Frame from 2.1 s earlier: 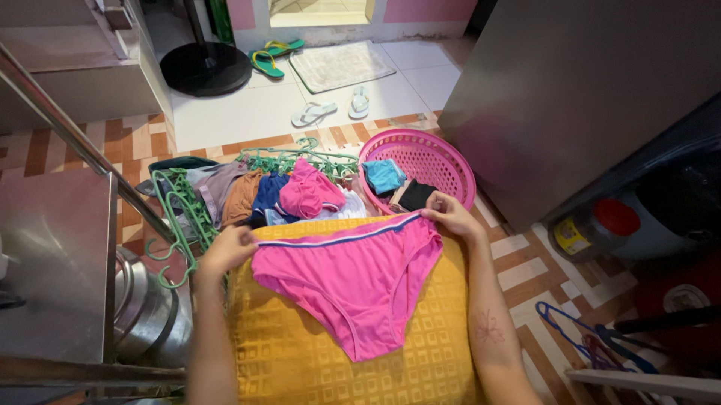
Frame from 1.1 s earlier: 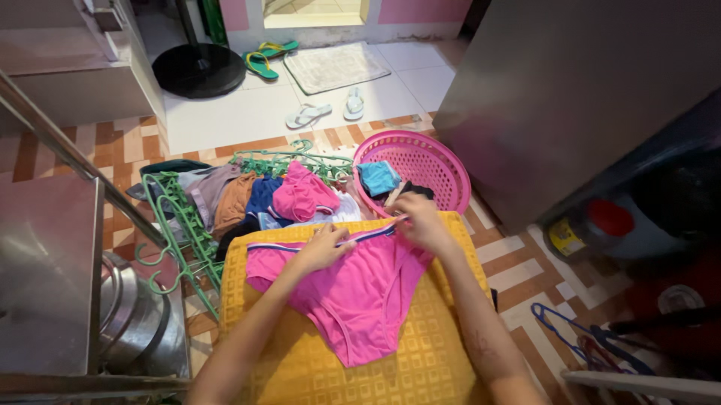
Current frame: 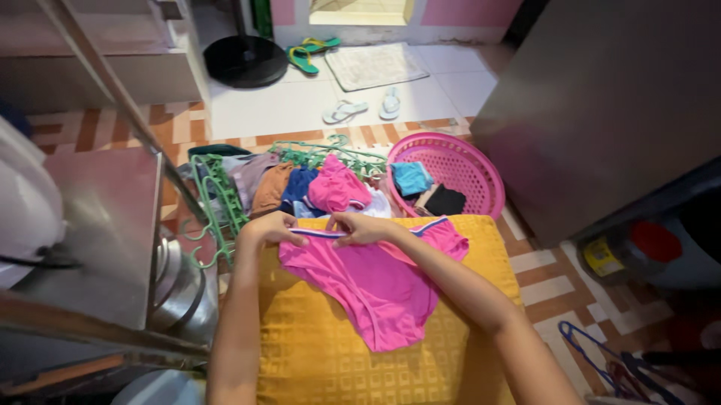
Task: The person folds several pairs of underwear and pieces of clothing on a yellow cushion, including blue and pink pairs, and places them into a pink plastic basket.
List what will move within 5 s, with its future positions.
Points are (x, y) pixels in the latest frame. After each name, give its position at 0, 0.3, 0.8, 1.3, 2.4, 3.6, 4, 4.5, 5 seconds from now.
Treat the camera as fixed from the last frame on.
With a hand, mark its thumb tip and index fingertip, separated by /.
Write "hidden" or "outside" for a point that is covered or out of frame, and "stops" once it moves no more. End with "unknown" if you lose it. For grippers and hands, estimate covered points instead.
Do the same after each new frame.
left hand: (303, 247)/(291, 240) (286, 226)/(287, 238) (314, 227)/(318, 221) (390, 246)/(370, 246) (436, 228)/(426, 201) (397, 234)/(397, 236) (386, 237)/(388, 238) (339, 242)/(325, 246) (280, 251)/(259, 245)
right hand: (336, 246)/(330, 231) (325, 233)/(329, 231) (382, 228)/(377, 226) (409, 238)/(403, 231) (453, 251)/(451, 237) (400, 210)/(401, 211) (393, 234)/(400, 234) (357, 246)/(348, 235) (338, 273)/(332, 243)

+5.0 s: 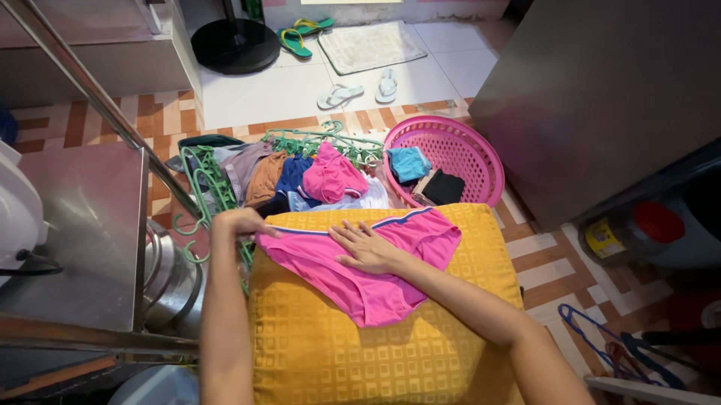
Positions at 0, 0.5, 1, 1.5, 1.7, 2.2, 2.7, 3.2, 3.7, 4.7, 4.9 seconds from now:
pink underwear with striped waistband: (363, 270) (367, 267) (375, 267) (373, 264) (367, 264) (364, 251) (362, 240) (366, 242) (374, 242) (358, 246) (358, 246)
left hand: (278, 240)/(258, 235) (321, 214)/(315, 213) (385, 221)/(374, 222) (369, 227)/(357, 226) (367, 233)/(363, 223) (358, 295)/(365, 285) (339, 234)/(331, 242) (334, 247)/(331, 248) (373, 220)/(368, 218) (385, 266)/(393, 238) (383, 266)/(394, 239)
right hand: (337, 261)/(330, 231) (392, 197)/(393, 195) (436, 202)/(446, 203) (428, 209)/(442, 199) (396, 274)/(395, 250) (401, 301)/(383, 292) (374, 218)/(391, 227) (391, 226)/(401, 224) (425, 246)/(436, 239) (403, 233)/(406, 214) (432, 216)/(450, 202)

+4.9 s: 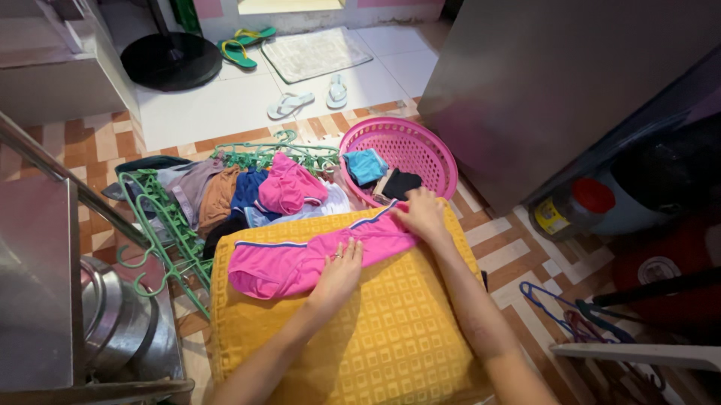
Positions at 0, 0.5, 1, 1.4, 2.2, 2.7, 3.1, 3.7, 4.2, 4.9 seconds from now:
pink underwear with striped waistband: (322, 254) (323, 250) (305, 266) (313, 263) (317, 260) (302, 263) (303, 262) (292, 261) stops
left hand: (349, 270)/(357, 242) (368, 241)/(355, 219) (307, 207)/(322, 230) (317, 230)/(314, 243) (317, 233)/(302, 223) (371, 270)/(363, 240) (368, 271)/(366, 243) (228, 247)/(219, 272) (235, 267)/(222, 257) (235, 263)/(219, 272)
right hand: (391, 214)/(407, 199) (405, 207)/(415, 206) (318, 223)/(324, 217) (341, 239)/(341, 233) (369, 261)/(368, 257) (341, 218)/(340, 220) (336, 223)/(340, 219) (286, 281)/(279, 250) (237, 239)/(248, 240) (231, 252)/(229, 233)

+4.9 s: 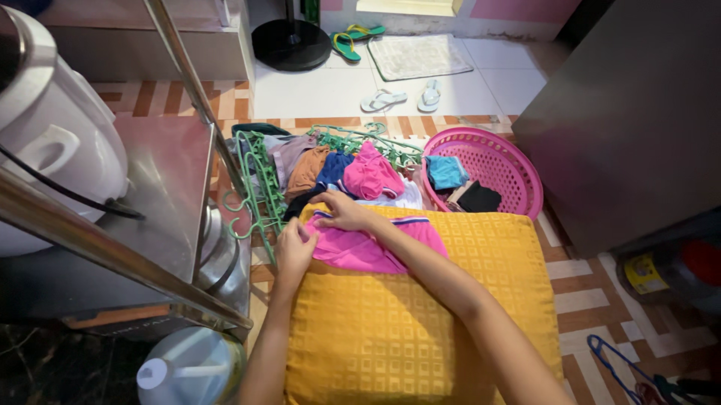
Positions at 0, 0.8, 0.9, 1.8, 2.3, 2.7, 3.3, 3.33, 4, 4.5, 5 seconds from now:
pink underwear with striped waistband: (366, 245) (419, 242) (420, 242) (422, 246) (375, 251) (370, 255) (369, 253) (369, 253) (370, 251) (369, 245) (375, 248)
left hand: (319, 234)/(304, 238) (432, 274)/(417, 251) (432, 279)/(419, 255) (423, 245)/(412, 230) (315, 231)/(311, 213) (385, 216)/(370, 212) (378, 226)/(379, 221) (378, 227)/(379, 221) (375, 218)/(379, 214) (417, 276)/(424, 266) (372, 237)/(375, 228)
right hand: (317, 223)/(319, 206) (428, 207)/(426, 208) (423, 217)/(425, 210) (423, 211)/(415, 193) (364, 234)/(363, 218) (393, 263)/(394, 247) (384, 254)/(389, 243) (384, 255)/(389, 244) (400, 252)/(395, 244) (410, 221)/(413, 225) (389, 244)/(392, 239)

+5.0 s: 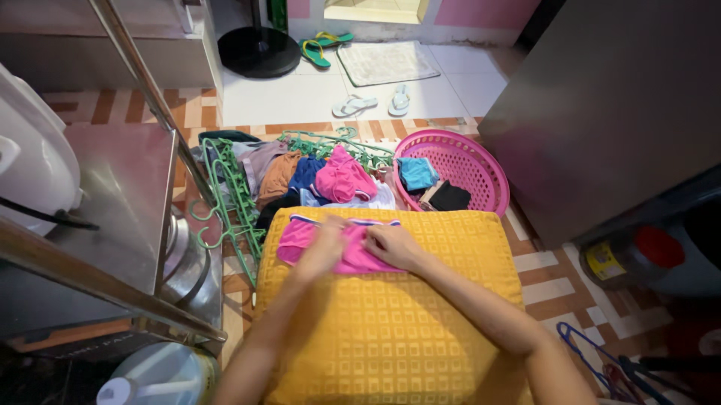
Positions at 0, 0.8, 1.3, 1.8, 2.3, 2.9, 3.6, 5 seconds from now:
pink underwear with striped waistband: (349, 247) (360, 253) (369, 241) (367, 241) (391, 192) (385, 161) (413, 166) (413, 166)
pink underwear with striped waistband: (344, 178) (344, 178) (344, 178) (344, 178) (344, 178) (344, 178) (337, 164) (329, 35)
left hand: (346, 236)/(349, 228) (346, 197)/(341, 197) (398, 237)/(398, 232) (405, 265)/(393, 237) (378, 177)/(374, 180) (374, 128)/(378, 128) (335, 164)/(321, 166) (320, 29)/(324, 36)
right hand: (362, 242)/(366, 238) (356, 242)/(347, 227) (389, 220)/(384, 209) (387, 229)/(396, 225) (412, 173)/(410, 161) (390, 127)/(396, 126) (339, 103)/(338, 106) (341, 43)/(337, 52)

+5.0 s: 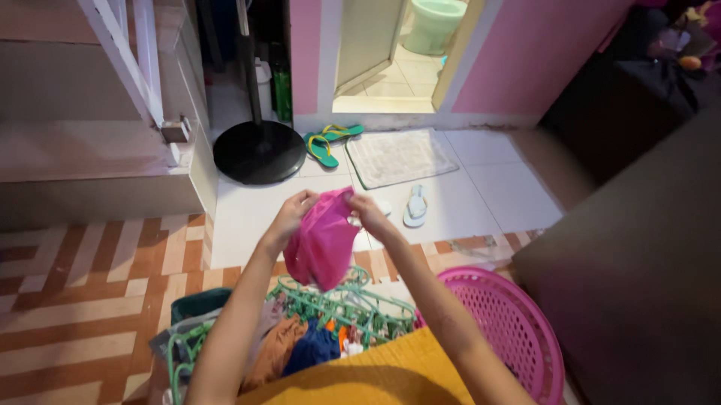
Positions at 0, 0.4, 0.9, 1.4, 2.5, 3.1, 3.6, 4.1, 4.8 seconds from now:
pink underwear with striped waistband: (322, 239) (345, 283) (361, 404) outside outside outside outside outside outside
left hand: (316, 195)/(322, 200) (297, 273)/(294, 260) (283, 299)/(284, 288) outside outside outside outside outside outside
right hand: (344, 198)/(339, 207) (382, 234)/(370, 229) (423, 299)/(409, 296) (439, 376)/(424, 367) outside outside outside outside outside

